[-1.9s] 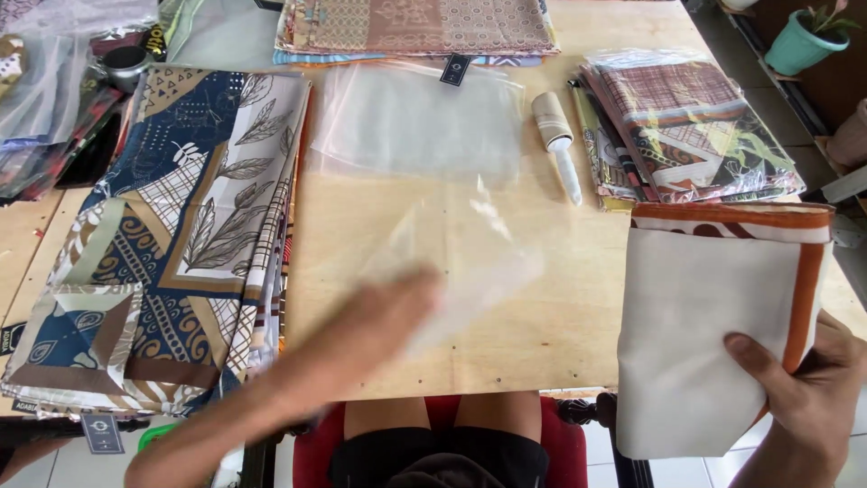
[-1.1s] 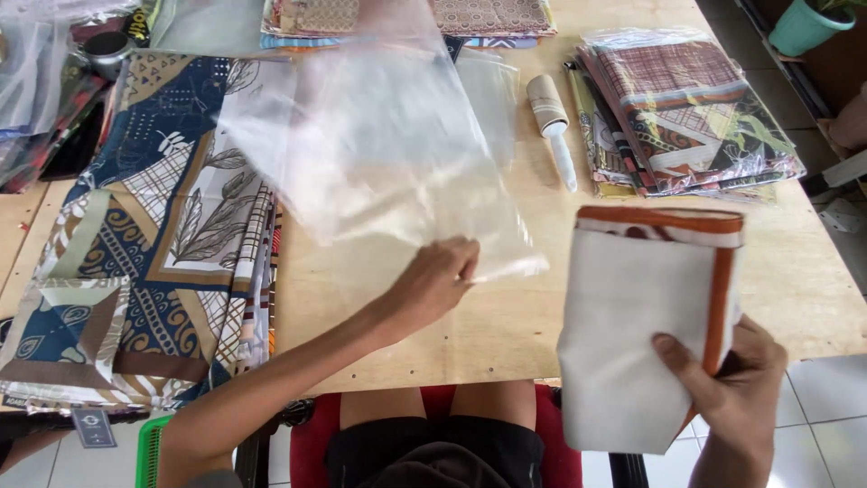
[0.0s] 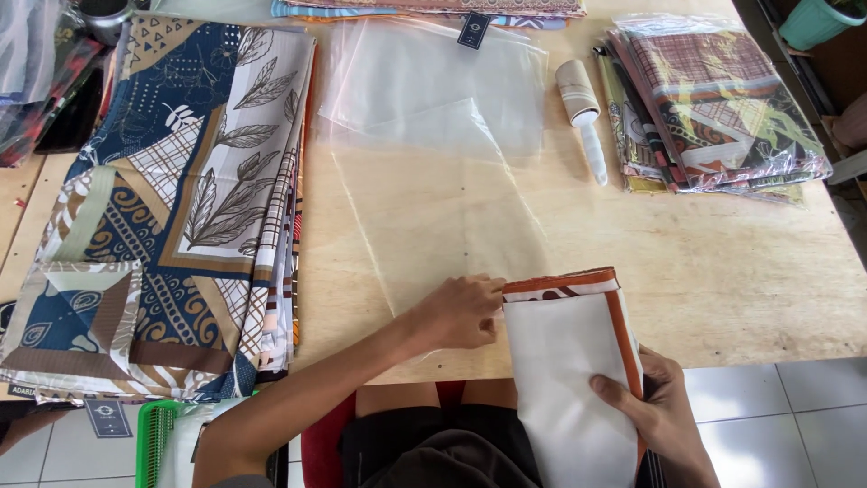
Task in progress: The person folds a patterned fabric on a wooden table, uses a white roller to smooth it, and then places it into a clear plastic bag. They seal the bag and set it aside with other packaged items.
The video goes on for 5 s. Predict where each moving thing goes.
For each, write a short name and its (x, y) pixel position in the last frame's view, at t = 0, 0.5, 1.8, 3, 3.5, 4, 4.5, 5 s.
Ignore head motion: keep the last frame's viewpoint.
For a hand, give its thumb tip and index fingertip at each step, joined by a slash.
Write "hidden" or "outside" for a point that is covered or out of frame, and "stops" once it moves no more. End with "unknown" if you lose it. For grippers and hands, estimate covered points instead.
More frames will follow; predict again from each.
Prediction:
clear plastic zip bag: (440, 224) (434, 212) (446, 238) (409, 209) (434, 212) stops
folded white fabric with rust-brown pattern: (574, 380) (549, 357) (451, 240) (416, 213) (433, 215) (407, 225) (437, 223) (433, 211)
left hand: (483, 320)/(496, 312) (496, 271)/(491, 264) (558, 343)/(581, 330) (413, 316)/(438, 255) (407, 338)/(441, 272) (410, 339)/(458, 285) (393, 349)/(429, 305) (397, 347)/(435, 313)
right hand: (594, 381)/(628, 407) (560, 357)/(556, 355) (443, 242)/(450, 239) (357, 168)/(400, 176) (446, 179)/(443, 161) (366, 217)/(357, 189) (402, 197)/(390, 167) (369, 199)/(369, 164)

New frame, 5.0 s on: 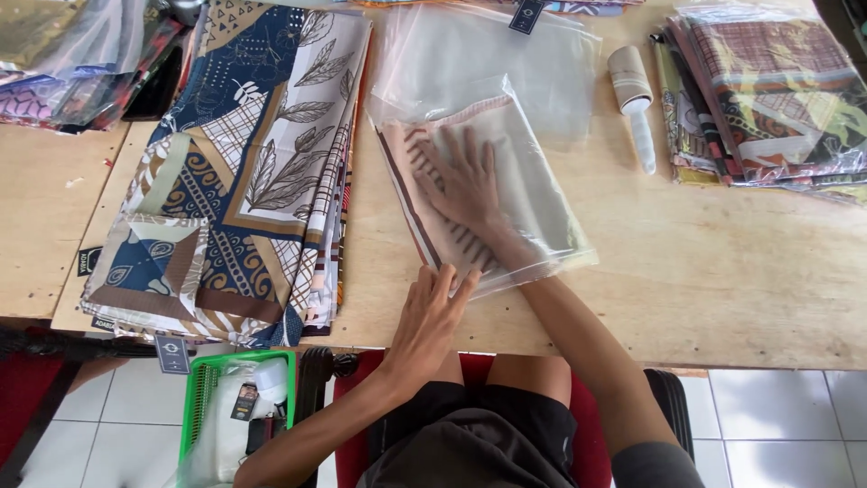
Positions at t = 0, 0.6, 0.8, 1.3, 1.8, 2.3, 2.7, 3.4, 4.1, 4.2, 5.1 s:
clear plastic zip bag: (482, 190) (488, 238) (486, 237) stops
folded white fabric with rust-brown pattern: (477, 190) (478, 231) (476, 227) (474, 222) stops
left hand: (436, 313)/(475, 282) (478, 356)/(520, 323) (482, 346)/(550, 312) (468, 354)/(547, 326) (462, 227)/(459, 179) (451, 221)/(444, 184) (416, 191)/(418, 165) (432, 201)/(427, 170) (436, 187)/(427, 154) (437, 187)/(427, 153) (444, 196)/(433, 159)
right hand: (417, 174)/(419, 141) (414, 217)/(413, 174) (404, 207)/(402, 166) (393, 241)/(382, 203) (458, 207)/(458, 170) (463, 230)/(455, 194) (460, 243)/(444, 213) (450, 235)/(446, 197) (453, 175)/(458, 140) (461, 182)/(472, 142) (443, 244)/(442, 198)

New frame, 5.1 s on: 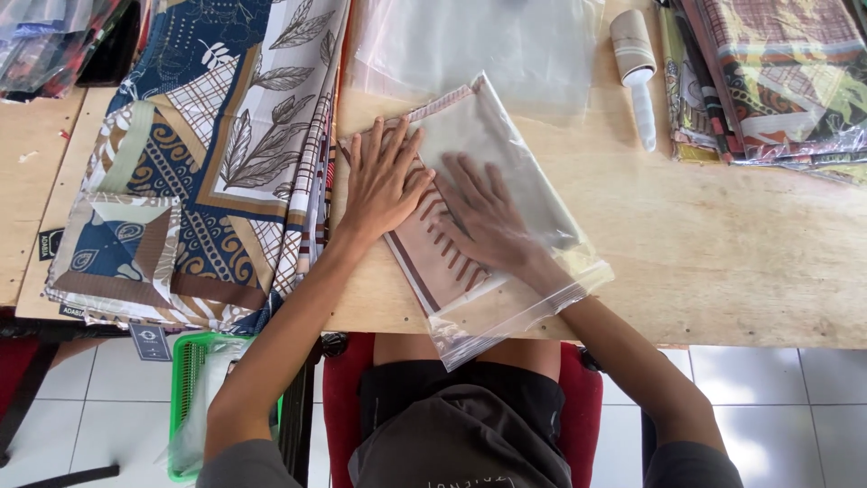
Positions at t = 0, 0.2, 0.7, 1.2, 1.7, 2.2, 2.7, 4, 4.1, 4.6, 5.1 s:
left hand: (432, 172)/(420, 132) (432, 175)/(420, 133) (433, 178)/(421, 135) (434, 179)/(419, 134) (446, 182)/(434, 138) (461, 141)/(452, 101) (459, 140)/(455, 101) (375, 89)/(392, 81) (376, 91)/(390, 81) (381, 96)/(389, 82) (455, 158)/(455, 127)
right hand: (431, 223)/(430, 174) (441, 246)/(437, 193) (470, 234)/(481, 182) (465, 182)/(471, 140) (453, 224)/(455, 165) (432, 163)/(434, 113) (437, 163)/(432, 114) (417, 204)/(438, 204) (416, 200)/(432, 206) (428, 203)/(427, 183) (416, 270)/(404, 220)

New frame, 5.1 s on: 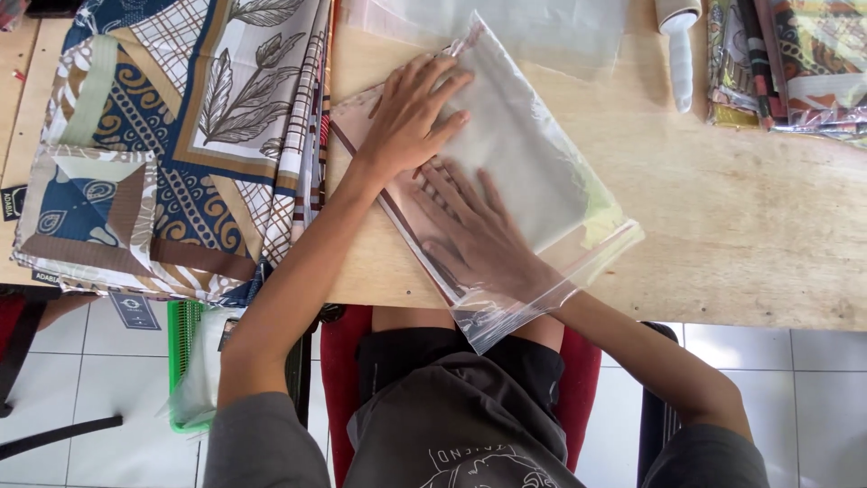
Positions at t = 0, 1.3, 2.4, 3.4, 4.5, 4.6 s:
left hand: (467, 115)/(468, 79) (494, 122)/(512, 73) (556, 222)/(550, 161) (532, 313)/(532, 286) (433, 185)/(454, 140) (426, 197)/(453, 146)
right hand: (421, 242)/(409, 187) (503, 168)/(521, 106) (566, 307)/(592, 311) (559, 301)/(560, 306) (463, 208)/(455, 157) (468, 225)/(463, 168)

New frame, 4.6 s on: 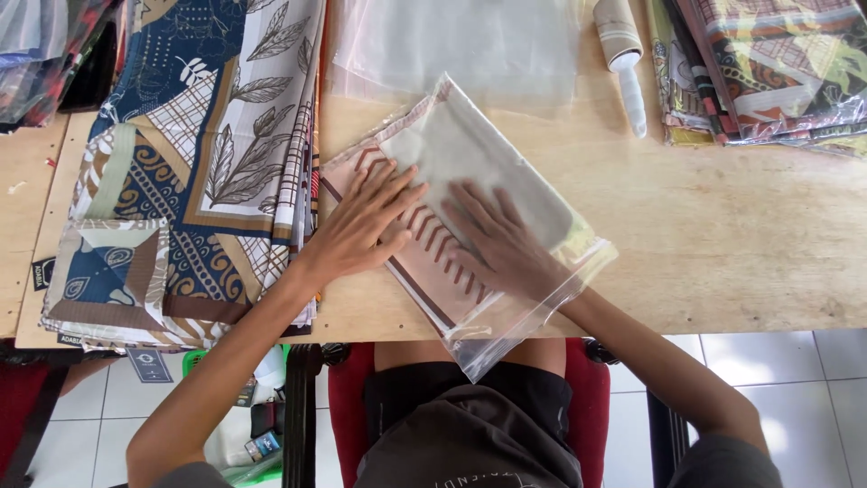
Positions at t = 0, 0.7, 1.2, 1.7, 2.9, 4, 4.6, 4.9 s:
clear plastic zip bag: (465, 220) (461, 216) (545, 240) (468, 222) (468, 208) (463, 196) (466, 199) (468, 210)
folded white fabric with rust-brown pattern: (452, 206) (450, 204) (525, 235) (460, 228) (459, 217) (454, 205) (457, 210) (459, 220)
left hand: (409, 235)/(429, 188) (387, 272)/(415, 222) (408, 234)/(405, 233) (404, 179)/(389, 137) (437, 242)/(415, 177) (504, 348)/(524, 288) (502, 373)/(525, 291) (454, 254)/(436, 186)
right hand: (450, 257)/(441, 206) (473, 330)/(448, 309) (679, 235)/(645, 235) (483, 111)/(504, 50) (416, 226)/(400, 180) (453, 234)/(431, 192) (472, 182)/(453, 142) (428, 177)/(413, 130)

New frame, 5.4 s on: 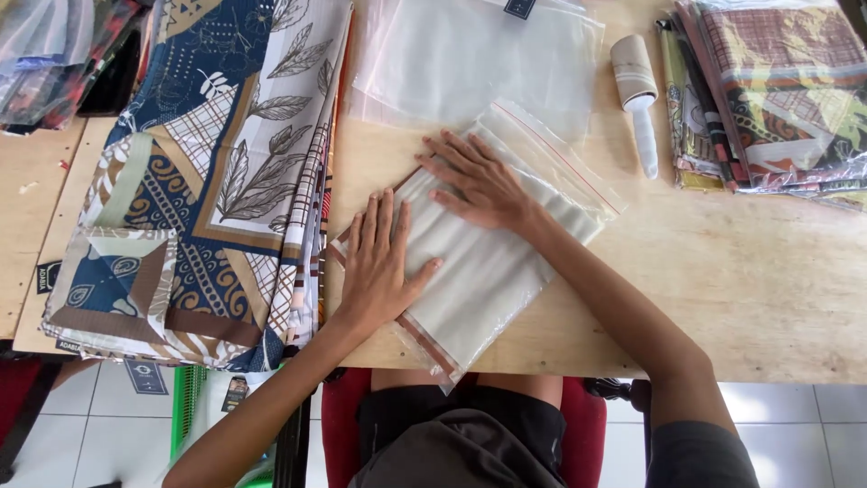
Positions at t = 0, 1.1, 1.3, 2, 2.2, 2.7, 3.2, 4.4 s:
clear plastic zip bag: (474, 240) (479, 231) (480, 226) (476, 241) (478, 240) (474, 239) (479, 245) (479, 260)
left hand: (439, 263)/(406, 202) (501, 369)/(518, 312) (502, 368)/(519, 311) (470, 250)/(467, 192) (473, 252)/(466, 197) (444, 199)/(415, 150) (443, 168)/(426, 165) (387, 219)/(359, 174)
right hand: (429, 198)/(415, 160) (475, 265)/(460, 218) (474, 266)/(459, 217) (480, 251)/(474, 199) (477, 254)/(475, 199) (557, 194)/(572, 152) (604, 254)/(607, 266) (544, 222)/(558, 236)

